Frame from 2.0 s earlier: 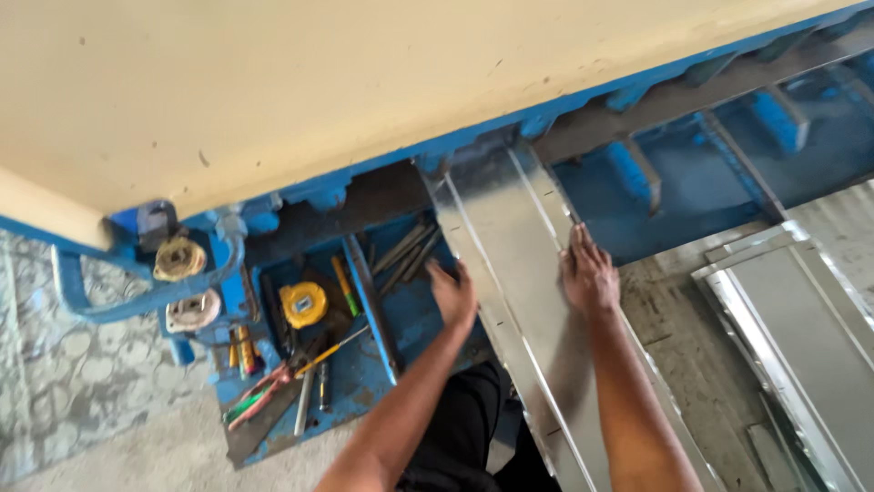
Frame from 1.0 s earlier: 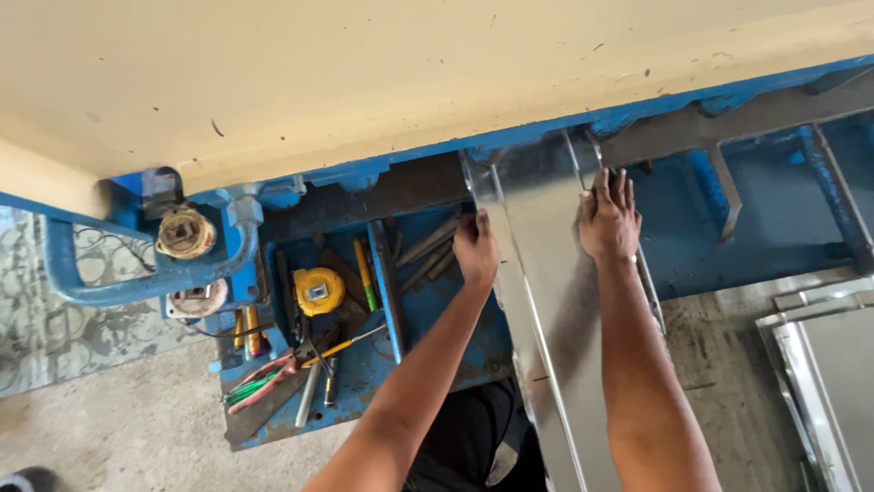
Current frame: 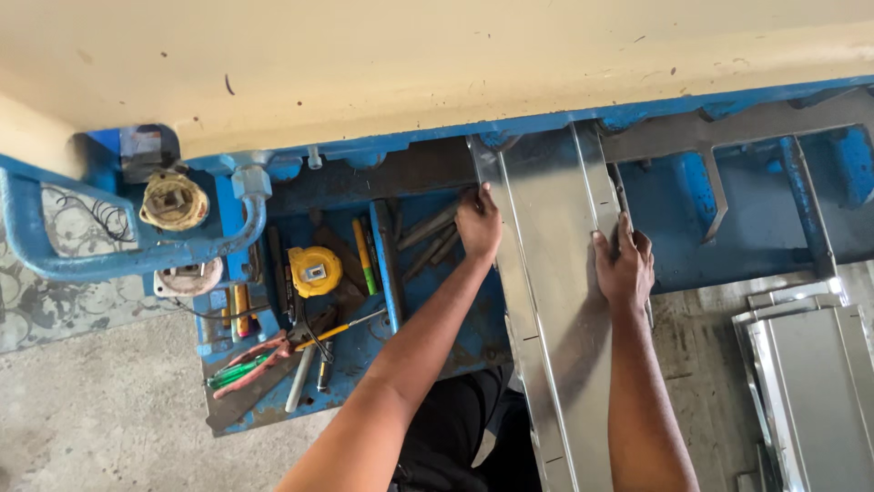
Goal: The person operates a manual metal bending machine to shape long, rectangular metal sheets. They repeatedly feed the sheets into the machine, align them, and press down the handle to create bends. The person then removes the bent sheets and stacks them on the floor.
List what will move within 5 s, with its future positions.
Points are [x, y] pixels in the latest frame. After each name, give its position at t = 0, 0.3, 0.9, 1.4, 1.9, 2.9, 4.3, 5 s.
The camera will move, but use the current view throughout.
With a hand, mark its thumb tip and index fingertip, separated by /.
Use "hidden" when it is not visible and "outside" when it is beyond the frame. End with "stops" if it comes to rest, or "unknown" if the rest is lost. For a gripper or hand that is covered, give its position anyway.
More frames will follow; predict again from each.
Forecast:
left hand: [485, 184]/[487, 195] [487, 182]/[487, 193] [485, 181]/[487, 194] [482, 185]/[482, 194] [480, 182]/[481, 195] [485, 180]/[484, 195] [500, 261]/[498, 282] [489, 204]/[491, 218]
right hand: [594, 238]/[623, 215] [594, 236]/[625, 216] [593, 233]/[621, 216] [593, 233]/[622, 214] [593, 232]/[622, 215] [599, 233]/[629, 213] [588, 205]/[621, 185] [618, 267]/[643, 240]

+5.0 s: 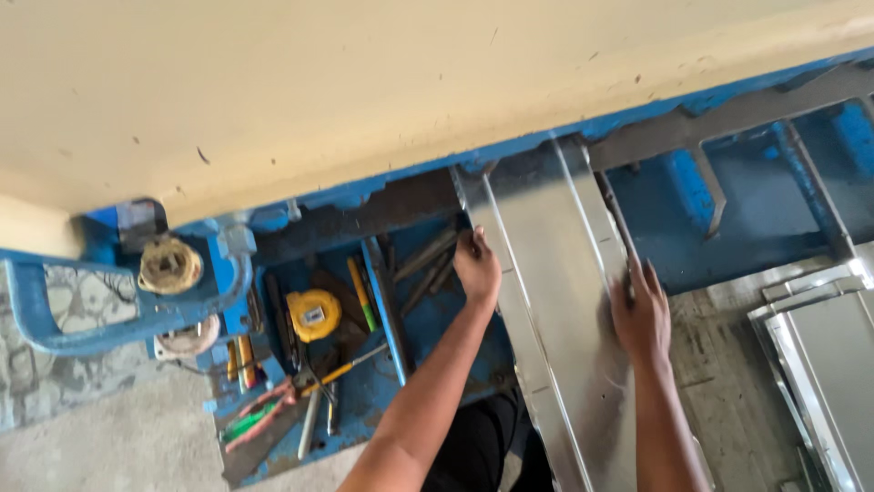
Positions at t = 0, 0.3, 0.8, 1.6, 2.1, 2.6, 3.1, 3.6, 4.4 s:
long ribbed metal sheet: [565, 312] [571, 317] [573, 322] [569, 326] [566, 332] stops
left hand: [478, 230]/[482, 242] [478, 231]/[483, 244] [477, 215]/[482, 225] [472, 213]/[478, 220] [470, 215]/[474, 216] [466, 214]/[469, 219] [463, 214]/[469, 226] [470, 213]/[471, 220] [470, 213]/[470, 227]
right hand: [613, 280]/[635, 250] [650, 372]/[699, 357] [658, 348]/[665, 328] [649, 336]/[657, 320] [647, 333]/[654, 316] [643, 333]/[651, 317] [640, 332]/[649, 315] [648, 333]/[657, 315] [647, 332]/[655, 315]

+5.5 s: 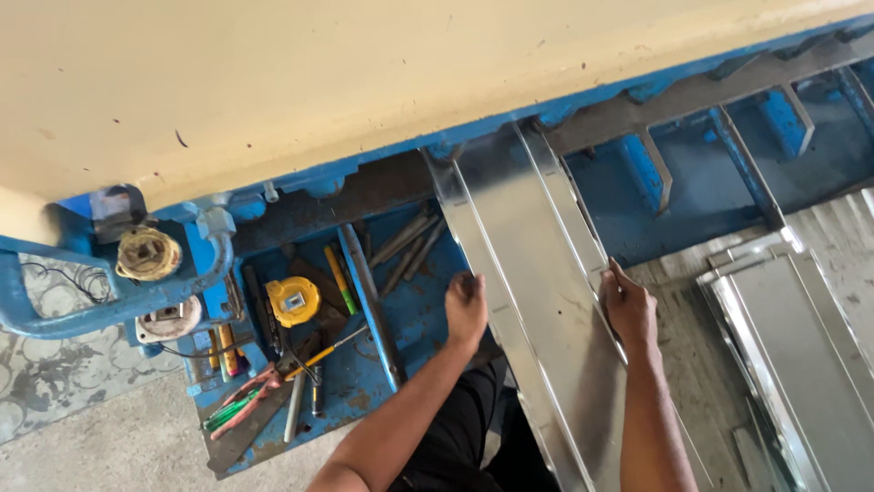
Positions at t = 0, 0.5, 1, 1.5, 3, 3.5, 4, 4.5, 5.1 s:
long ribbed metal sheet: [546, 301] [540, 282] [535, 282] [547, 266] [533, 301] [544, 289] stops
left hand: [479, 277]/[476, 284] [460, 221]/[463, 225] [460, 224]/[447, 221] outside [457, 255]/[464, 214] [462, 252]/[456, 201] [461, 255]/[452, 206] stops
right hand: [609, 276]/[613, 263] [574, 204]/[583, 198] [596, 283]/[612, 261] [591, 305]/[609, 296] [604, 415]/[624, 355] [609, 390]/[637, 353] [618, 394]/[639, 359] [613, 392]/[637, 358] [611, 393]/[638, 357]

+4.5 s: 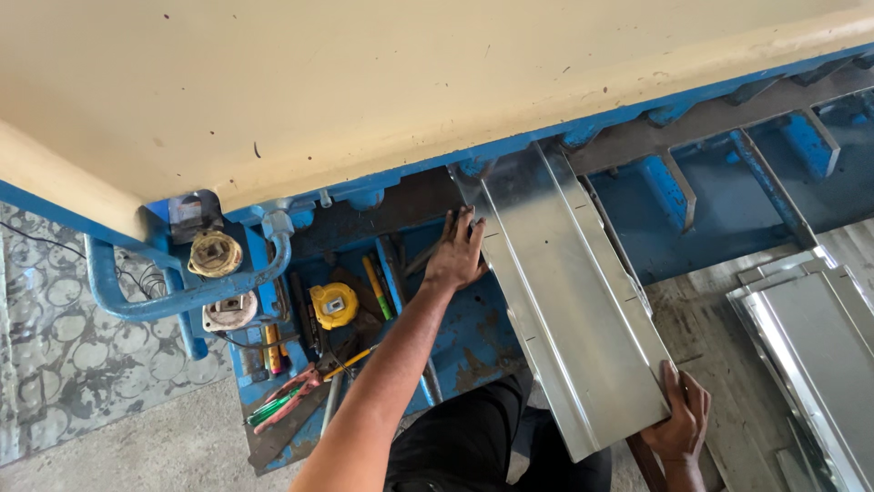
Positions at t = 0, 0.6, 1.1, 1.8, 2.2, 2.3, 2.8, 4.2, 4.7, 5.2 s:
long ribbed metal sheet: [563, 298] [565, 297] [564, 297] [563, 295] [565, 293] [564, 295] [566, 293] [546, 244] [545, 238] [539, 234]
right hand: [643, 400]/[666, 364] [641, 401]/[667, 363] [640, 399]/[667, 363] [643, 398]/[667, 363] [642, 400]/[667, 363] [641, 400]/[666, 363] [644, 394]/[668, 359] [605, 307]/[624, 267] [595, 287]/[616, 248] [598, 282]/[611, 245]

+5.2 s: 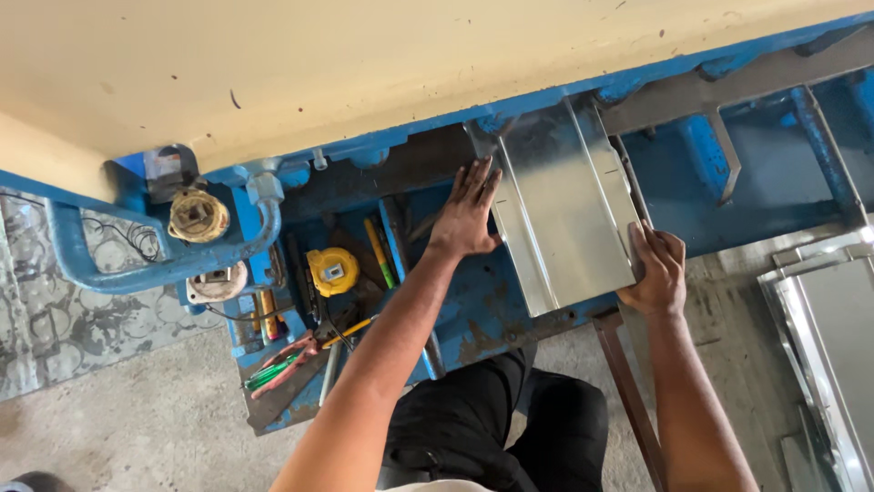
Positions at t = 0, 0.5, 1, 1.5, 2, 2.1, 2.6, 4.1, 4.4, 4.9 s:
long ribbed metal sheet: [554, 208] [555, 209] [549, 205] [548, 205] [551, 206] [552, 205] [556, 205] [547, 205] [547, 205] [544, 185]
right hand: [615, 265]/[635, 226] [616, 265]/[641, 222] [614, 265]/[636, 220] [617, 265]/[636, 219] [612, 260]/[638, 219] [613, 260]/[639, 219] [619, 262]/[639, 221] [608, 264]/[631, 222] [608, 263]/[632, 224] [593, 235]/[616, 185]

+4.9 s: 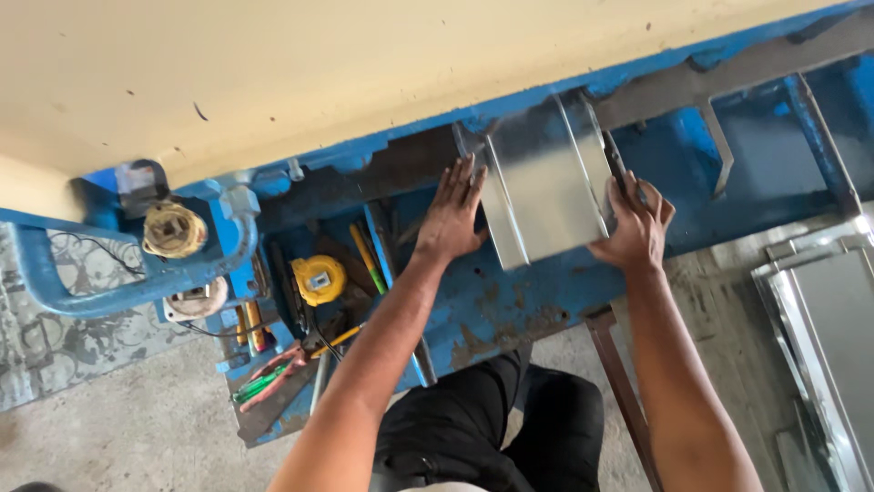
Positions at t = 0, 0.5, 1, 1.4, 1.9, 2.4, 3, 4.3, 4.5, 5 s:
long ribbed metal sheet: [538, 183] [534, 147] [532, 146] stops
left hand: [485, 230]/[482, 165] [493, 204]/[482, 163] [491, 203]/[481, 162] stops
right hand: [589, 233]/[612, 182] [573, 181]/[601, 135] [581, 175]/[604, 139] [579, 175]/[604, 137] [573, 177]/[595, 140] stops

